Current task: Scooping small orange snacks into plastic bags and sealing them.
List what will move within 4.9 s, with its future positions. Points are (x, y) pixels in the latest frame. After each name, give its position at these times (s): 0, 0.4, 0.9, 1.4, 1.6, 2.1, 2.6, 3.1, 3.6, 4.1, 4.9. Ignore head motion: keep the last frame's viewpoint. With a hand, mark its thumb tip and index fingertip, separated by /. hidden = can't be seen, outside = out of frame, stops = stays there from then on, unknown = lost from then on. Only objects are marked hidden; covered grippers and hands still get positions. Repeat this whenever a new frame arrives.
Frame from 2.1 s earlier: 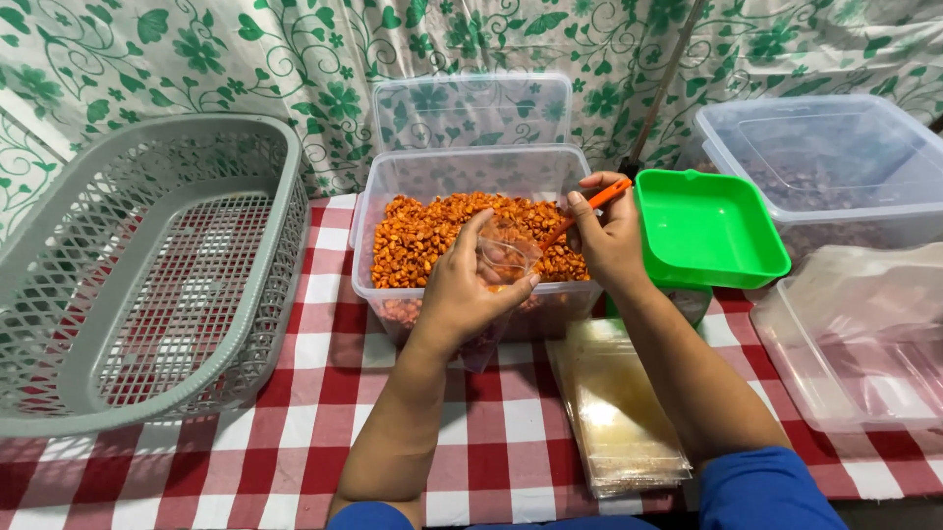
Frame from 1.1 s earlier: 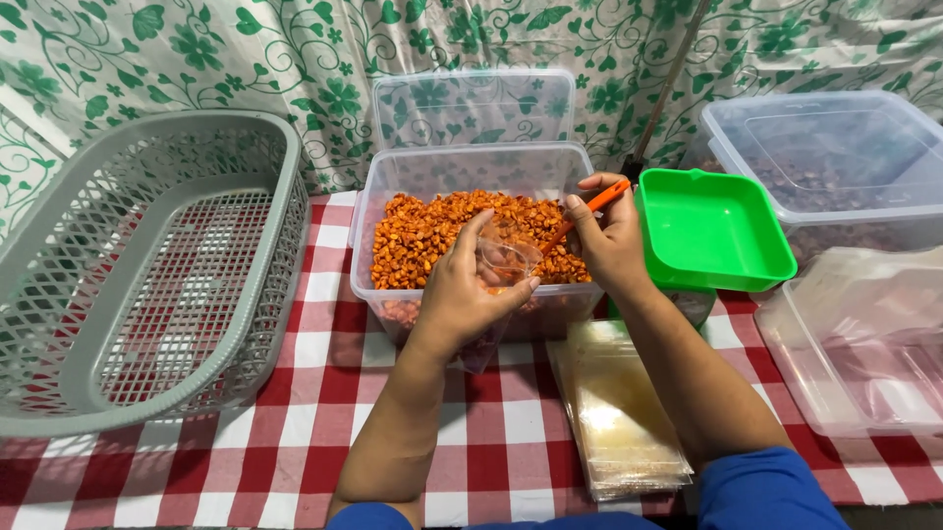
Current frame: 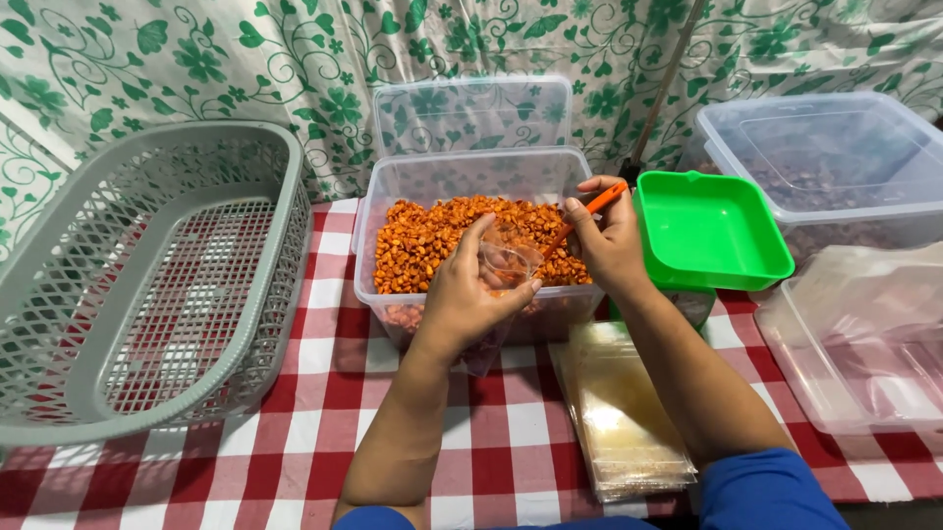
orange plastic scoop: (567, 228) (567, 227) (568, 225) (600, 186) (606, 177) (544, 212) (519, 237) (517, 247) (562, 210) (564, 219) (558, 226)
small clear snack bag: (497, 287) (495, 288) (498, 288) (498, 291) (497, 291) (492, 289) (487, 289) (489, 289) (491, 292) (485, 269) (487, 190)
left hand: (535, 291)/(490, 218) (535, 291)/(490, 218) (535, 291)/(490, 218) (537, 288)/(495, 217) (535, 287)/(495, 217) (526, 282)/(480, 216) (532, 278)/(483, 219) (522, 281)/(482, 219) (531, 277)/(483, 210) (534, 234)/(483, 177) (522, 159)/(473, 100)
right hand: (572, 201)/(583, 189) (572, 201)/(582, 188) (574, 195)/(582, 185) (620, 147)/(638, 140) (630, 131)/(648, 122) (552, 184)/(562, 172) (512, 247)/(514, 235) (525, 289)/(497, 296) (577, 247)/(581, 276) (577, 204)/(580, 194) (561, 209)/(561, 199)

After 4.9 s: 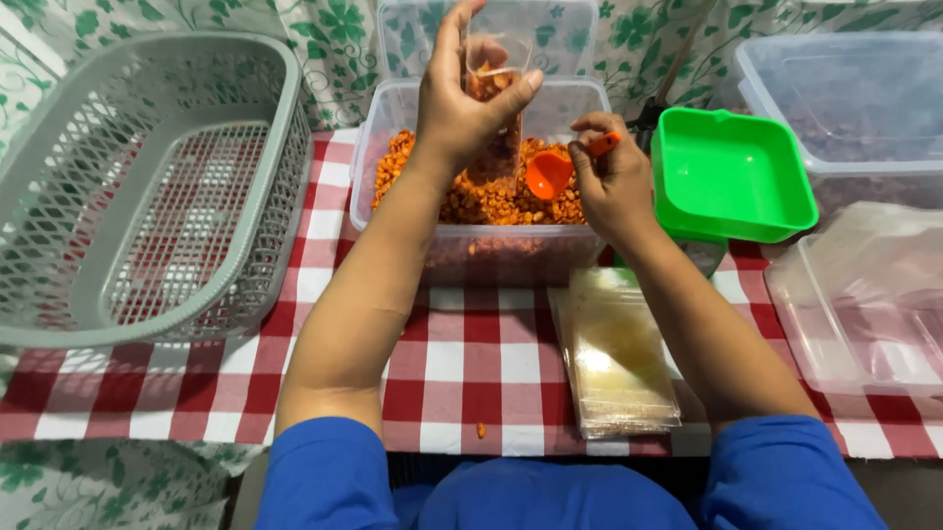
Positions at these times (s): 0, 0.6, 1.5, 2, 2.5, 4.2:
orange plastic scoop: (569, 162) (535, 195) (573, 161) (627, 52) (522, 52) hidden
small clear snack bag: (494, 115) (443, 208) (469, 265) (471, 174) (491, 160) (757, 165)
left hand: (535, 79)/(485, 6) (470, 211)/(417, 100) (479, 228)/(471, 152) (527, 157)/(480, 78) (551, 81)/(512, 20) (856, 170)/(835, 139)
right hand: (573, 143)/(575, 132) (538, 188)/(528, 173) (596, 111)/(600, 110) outside/(707, 43) (515, 48)/(514, 60) (571, 240)/(571, 234)

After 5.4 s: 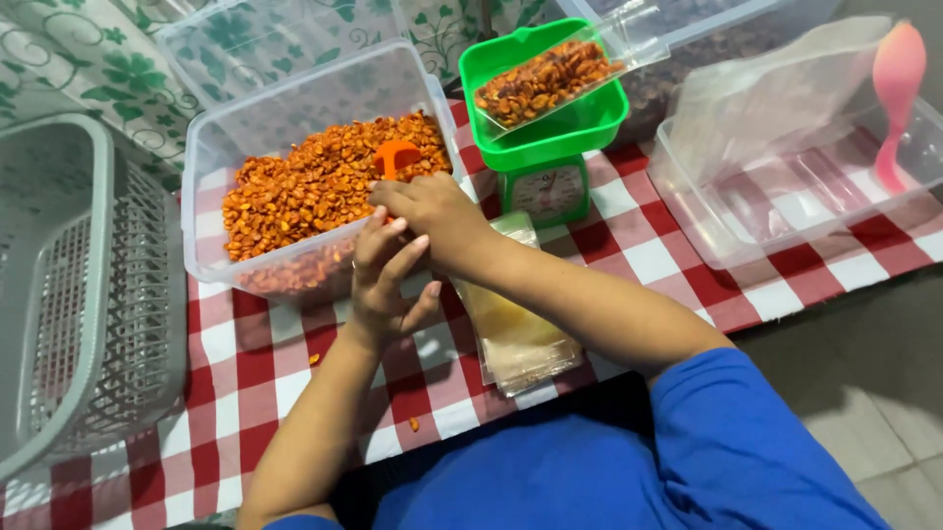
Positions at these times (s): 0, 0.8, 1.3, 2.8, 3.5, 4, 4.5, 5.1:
orange plastic scoop: (392, 165) (405, 180) (412, 188) stops
small clear snack bag: (563, 77) (563, 77) (555, 80) (382, 345) (392, 327) stops
left hand: (438, 282)/(423, 240) (460, 272)/(426, 204) (445, 319)/(407, 288) (376, 356)/(360, 322) (361, 334)/(367, 325) (353, 331)/(360, 325) stops
right hand: (377, 228)/(365, 196) (458, 213)/(437, 158) (666, 21)/(665, 27) (347, 338)/(364, 334) (373, 331)/(350, 297) (361, 328)/(339, 296) (358, 336)/(341, 312) (361, 331)/(338, 297)

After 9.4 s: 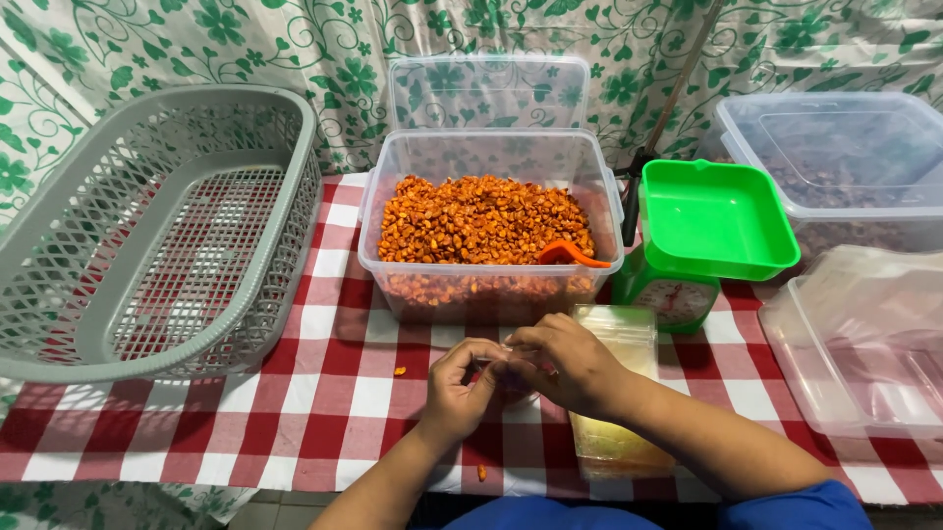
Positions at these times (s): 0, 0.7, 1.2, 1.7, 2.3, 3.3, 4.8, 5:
right hand: (511, 363)/(514, 341) (516, 360)/(513, 328) (514, 362)/(515, 336) (513, 363)/(516, 329) (514, 361)/(514, 334) (513, 370)/(516, 344) (518, 361)/(523, 321) (520, 363)/(522, 322)

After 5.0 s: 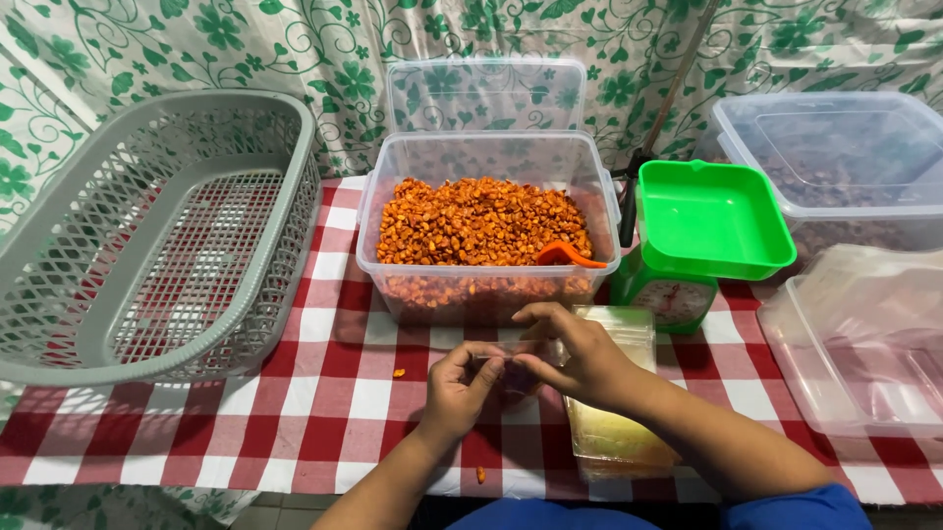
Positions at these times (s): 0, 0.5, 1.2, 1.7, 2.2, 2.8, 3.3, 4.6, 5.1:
left hand: (499, 361)/(502, 358) (500, 362)/(502, 357) (500, 361)/(506, 355) (502, 364)/(503, 357) (507, 366)/(503, 349) (509, 362)/(508, 357) (510, 364)/(508, 361) (523, 371)/(520, 361) (524, 369)/(521, 360)
right hand: (518, 363)/(520, 322) (516, 363)/(518, 324) (511, 364)/(517, 337) (516, 363)/(519, 335) (515, 363)/(515, 326) (521, 361)/(521, 332) (520, 362)/(523, 342) (535, 367)/(536, 318) (536, 366)/(533, 326)

